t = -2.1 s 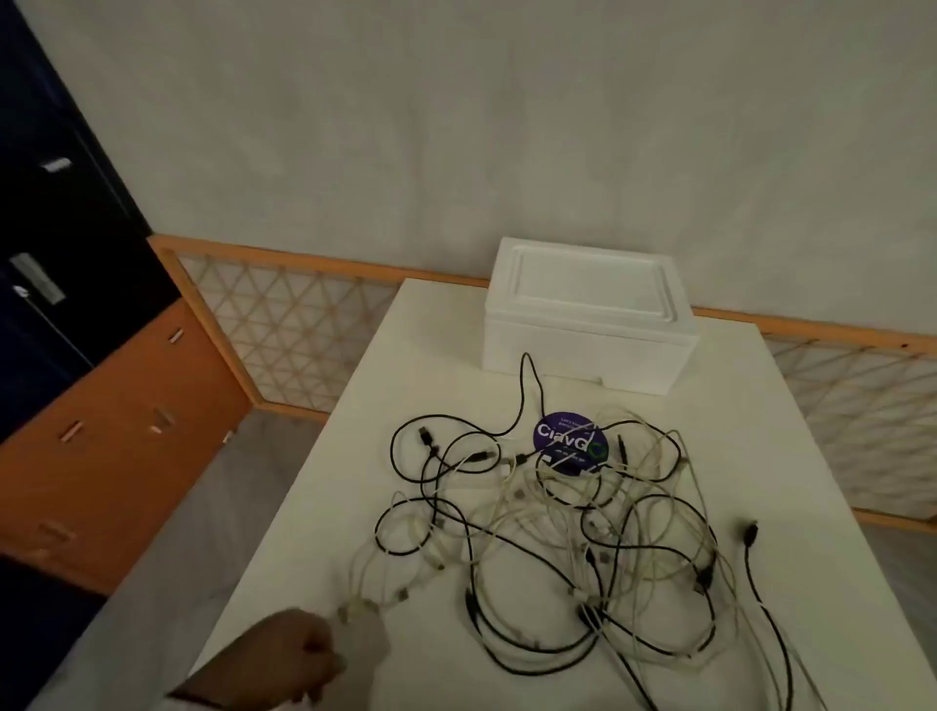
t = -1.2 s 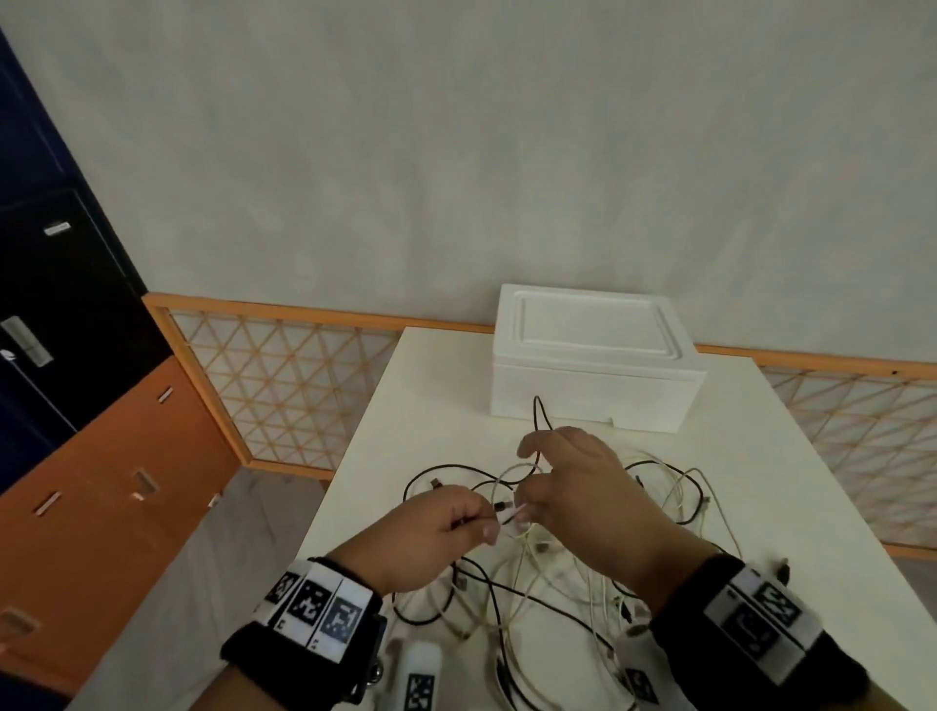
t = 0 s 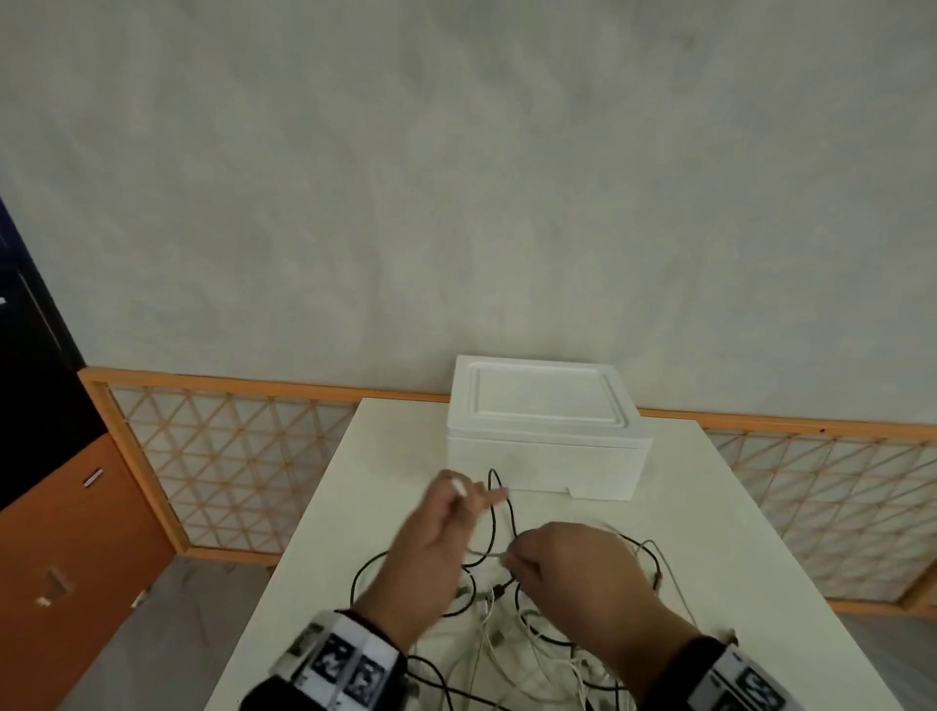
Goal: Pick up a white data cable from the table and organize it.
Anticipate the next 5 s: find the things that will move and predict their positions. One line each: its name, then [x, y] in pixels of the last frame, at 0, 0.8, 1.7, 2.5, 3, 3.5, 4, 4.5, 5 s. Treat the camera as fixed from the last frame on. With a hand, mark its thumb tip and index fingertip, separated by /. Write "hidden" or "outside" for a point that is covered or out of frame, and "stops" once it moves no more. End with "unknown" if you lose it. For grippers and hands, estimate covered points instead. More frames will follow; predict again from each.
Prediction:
white data cable bunch: [486, 554] [471, 552] [486, 527] [493, 552] [472, 591] [531, 675] outside outside [448, 695]
left hand: [475, 488]/[480, 510] [287, 515]/[278, 513] [335, 462]/[325, 486] [501, 548]/[519, 546] [271, 548]/[271, 563] [167, 644]/[170, 647] [315, 637]/[328, 640] [336, 710]/outside [427, 598]/[458, 593]
right hand: [504, 551]/[526, 570] [663, 550]/[694, 586] [659, 547]/[654, 556] [501, 560]/[477, 554] [690, 612]/[683, 619] [885, 662]/outside [681, 633]/[670, 617] outside [465, 609]/[454, 611]

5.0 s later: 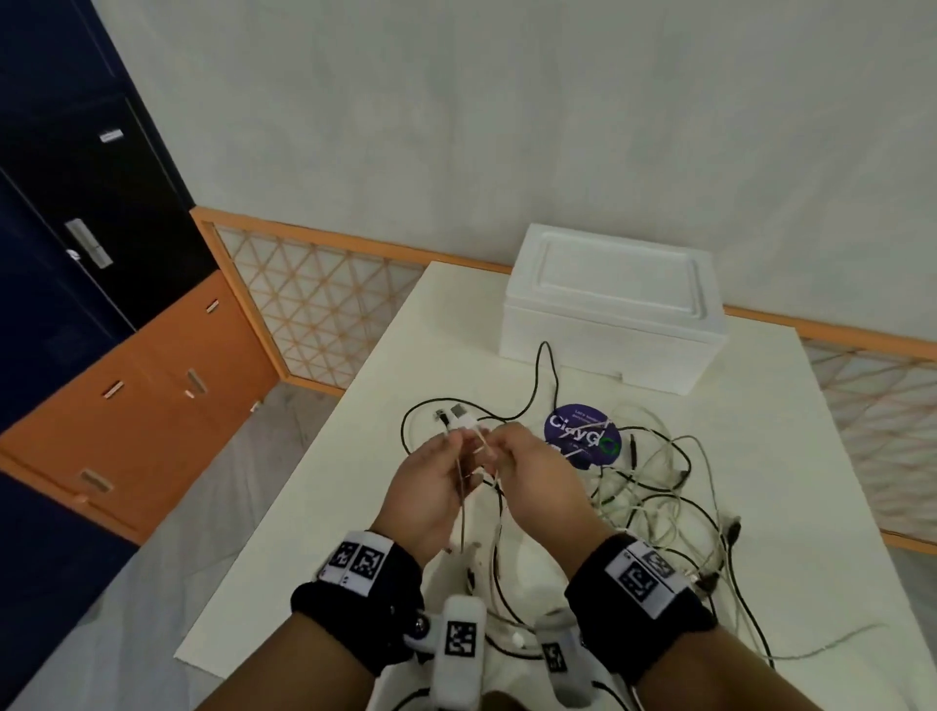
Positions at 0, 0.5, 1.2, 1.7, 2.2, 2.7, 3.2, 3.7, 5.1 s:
white data cable bunch: [464, 506] [516, 412] [563, 357] [579, 317] [561, 234] [614, 210] [686, 224] [639, 402] [623, 409]
left hand: [457, 433]/[485, 434] [495, 284]/[520, 304] [557, 285]/[558, 316] [572, 362]/[566, 366] [566, 327]/[559, 316] [540, 394]/[537, 404] [582, 427]/[574, 430] [510, 389]/[498, 403] [575, 417]/[573, 437]
right hand: [488, 447]/[479, 447] [546, 468]/[538, 471] [561, 459]/[555, 463] [547, 393]/[564, 372] [580, 399]/[570, 405] [605, 354]/[596, 365] [677, 273]/[667, 281] [806, 413]/[798, 413] [670, 419]/[681, 430]

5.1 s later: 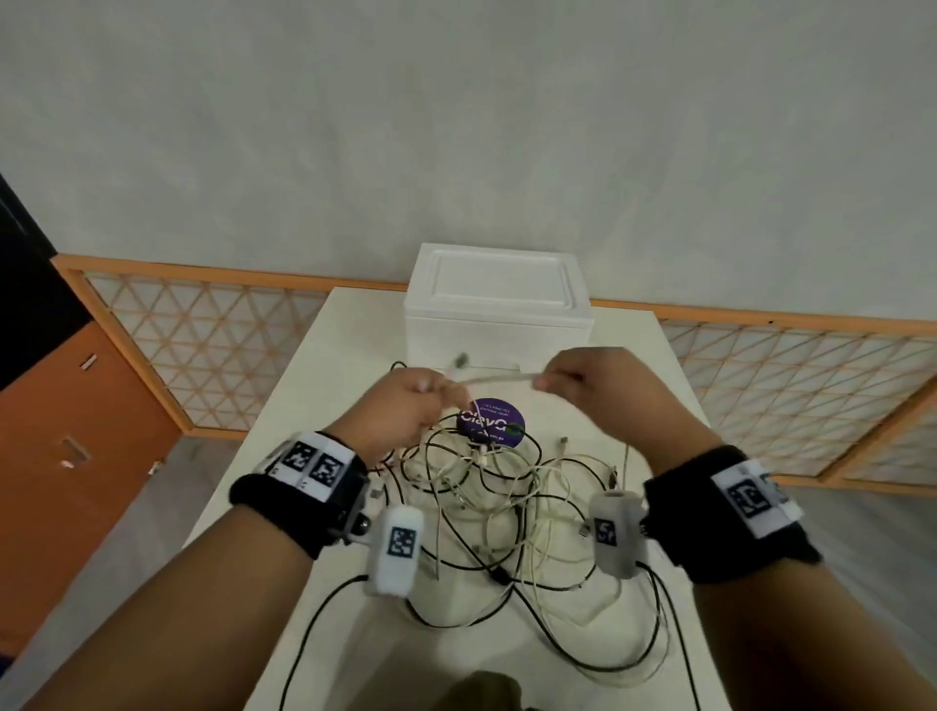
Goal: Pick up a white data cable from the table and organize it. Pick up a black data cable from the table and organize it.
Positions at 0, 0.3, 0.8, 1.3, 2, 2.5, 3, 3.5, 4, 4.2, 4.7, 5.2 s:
white data cable bunch: [498, 377] [490, 372] [564, 432] [424, 470] [402, 472] [478, 546] [416, 555] [451, 439] [427, 440] [444, 437] [479, 405] [535, 382]
left hand: [461, 391]/[463, 409] [362, 361]/[369, 378] [386, 425]/[384, 415] [407, 399]/[425, 401] [316, 395]/[330, 418] [307, 501]/[296, 516] [359, 453]/[359, 482] [467, 385]/[473, 390] [358, 304]/[386, 352] [394, 324]/[401, 360] [484, 381]/[486, 383] [498, 399]/[494, 411]
right hand: [532, 377]/[545, 387] [629, 380]/[640, 401] [699, 439]/[734, 462] [416, 443]/[415, 409] [424, 478]/[443, 497] [632, 474]/[657, 481] [481, 461]/[474, 455] [454, 373]/[451, 347] [487, 442]/[488, 450] [491, 401]/[484, 410] [482, 355]/[477, 332] [500, 352]/[488, 346]

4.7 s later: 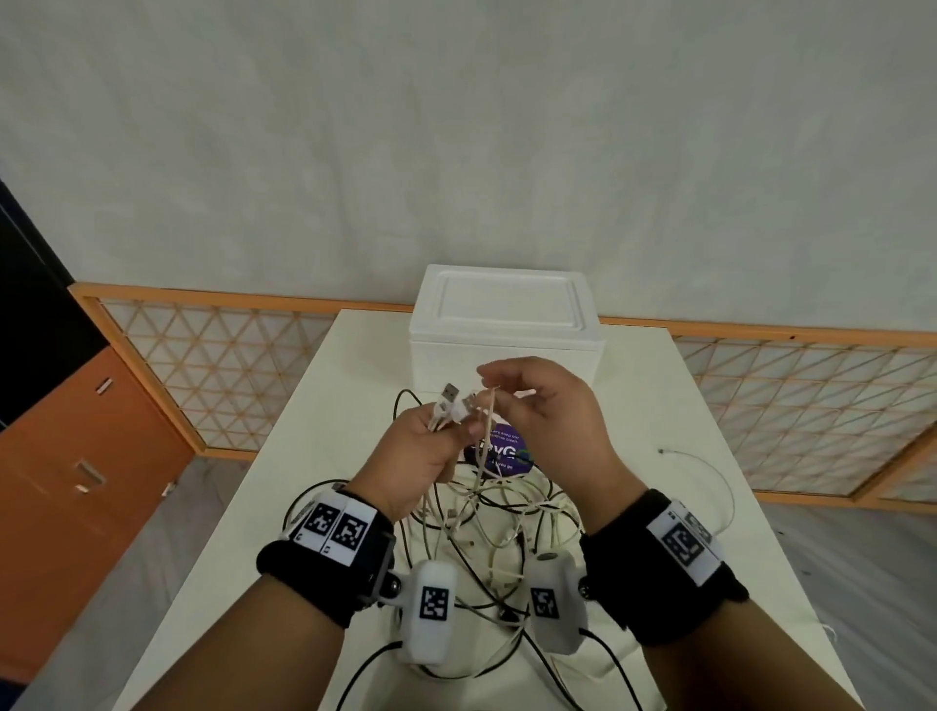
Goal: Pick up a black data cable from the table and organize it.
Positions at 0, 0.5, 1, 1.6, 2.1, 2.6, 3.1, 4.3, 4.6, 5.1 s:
white data cable bunch: [480, 447] [541, 420] [504, 440] [592, 573] [504, 554] [447, 484] [457, 493] [508, 605] [437, 617] [367, 649]
left hand: [486, 420]/[488, 422] [502, 436]/[497, 450] [471, 372]/[487, 373] [450, 415]/[454, 453] [450, 405]/[475, 454] [312, 393]/[342, 432] [450, 436]/[475, 451] [171, 573]/[171, 592] [281, 560]/[252, 569] [296, 539]/[293, 560]
right hand: [483, 394]/[477, 372] [502, 389]/[489, 384] [500, 484]/[499, 489] [613, 406]/[609, 415] [629, 447]/[606, 430] [498, 507]/[506, 508] [457, 495]/[461, 503] [799, 536]/[819, 584] [655, 555]/[661, 559] [386, 605]/[397, 585]

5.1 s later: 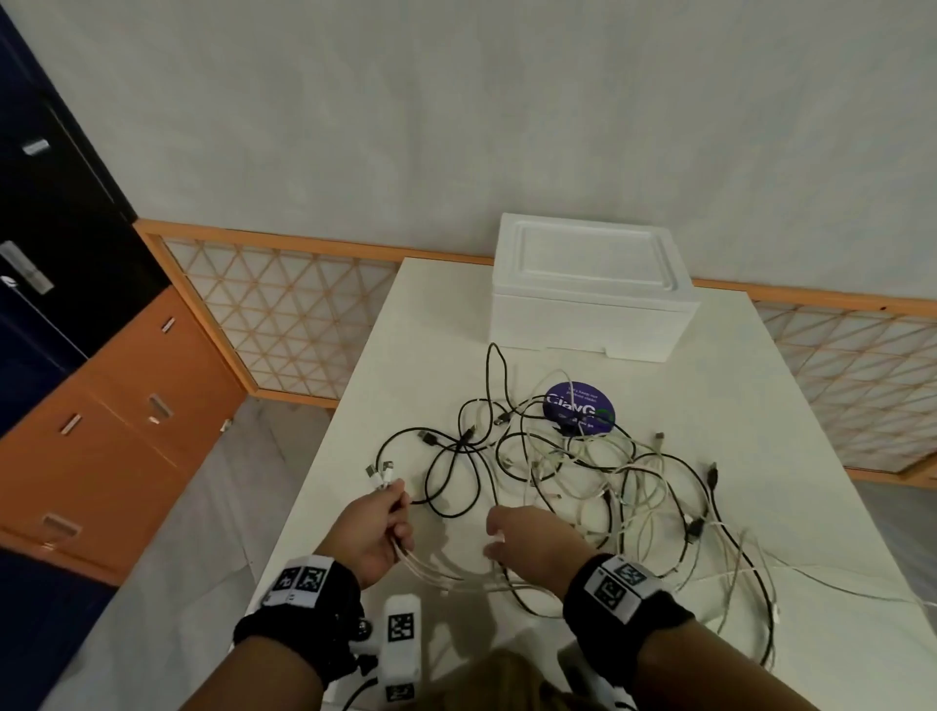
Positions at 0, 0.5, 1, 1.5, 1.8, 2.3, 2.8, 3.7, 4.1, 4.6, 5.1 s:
white data cable bunch: [476, 586] [466, 582] [460, 576] [484, 589] [490, 581] [396, 472] [473, 432] [467, 394] [460, 396] [414, 470] [474, 442]
black data cable: [488, 408] [488, 408] [488, 408] [488, 408] [493, 405] [474, 396] [502, 475] [497, 465] [530, 448] [516, 447] [563, 381]
left hand: [400, 482]/[403, 502] [402, 479]/[387, 498] [405, 481]/[404, 495] [425, 485]/[422, 494] [436, 498]/[436, 501] [425, 393]/[438, 405] [516, 350]/[524, 388] [486, 297]/[498, 331] [438, 300]/[475, 351] [442, 339]/[443, 346] [535, 309]/[533, 342]
right hand: [488, 548]/[494, 531] [489, 518]/[492, 499] [447, 519]/[454, 499] [542, 410]/[540, 418] [560, 437]/[547, 427] [527, 390]/[518, 367] [504, 345]/[516, 333] [465, 386]/[461, 381] [465, 405]/[472, 404] [596, 362]/[585, 366] [507, 396]/[522, 329]

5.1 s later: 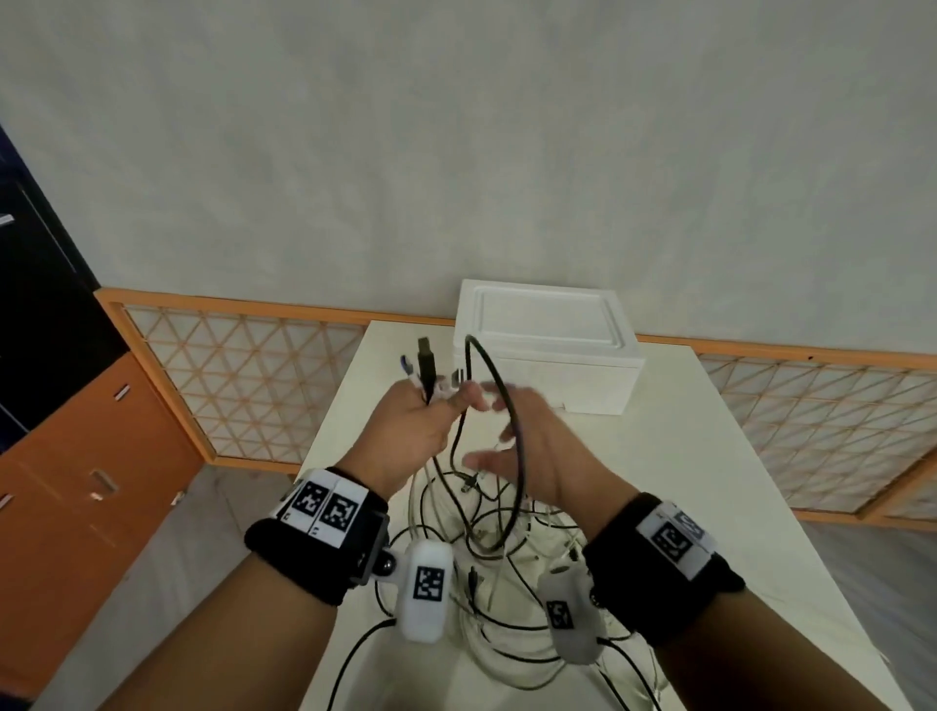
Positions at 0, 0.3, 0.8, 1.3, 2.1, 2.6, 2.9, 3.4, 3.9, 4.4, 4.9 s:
white data cable bunch: [427, 506] [424, 505] [476, 502] [493, 501] [479, 506] [469, 559] [467, 564] [426, 480] [460, 515] [530, 478] [507, 474]
black data cable: [517, 440] [510, 367] [601, 422] [622, 450] [444, 491] [617, 328] [607, 436] [448, 483] [475, 509] [538, 468] [521, 476]
left hand: [481, 374]/[483, 405] [482, 385]/[489, 382] [509, 386]/[516, 392] [541, 420]/[531, 427] [509, 415]/[486, 427] [441, 440]/[439, 473] [416, 396]/[430, 444] [349, 366]/[363, 411] [351, 397]/[353, 442] [531, 475]/[509, 494] [417, 436]/[402, 456]
right hand: [463, 457]/[475, 391] [476, 425]/[475, 435] [519, 344]/[520, 327] [543, 324]/[532, 322] [525, 383]/[535, 398] [750, 338]/[774, 381] [701, 402]/[740, 357] [463, 486]/[466, 514] [566, 511]/[581, 527] [540, 469]/[553, 482] [614, 501]/[635, 534]

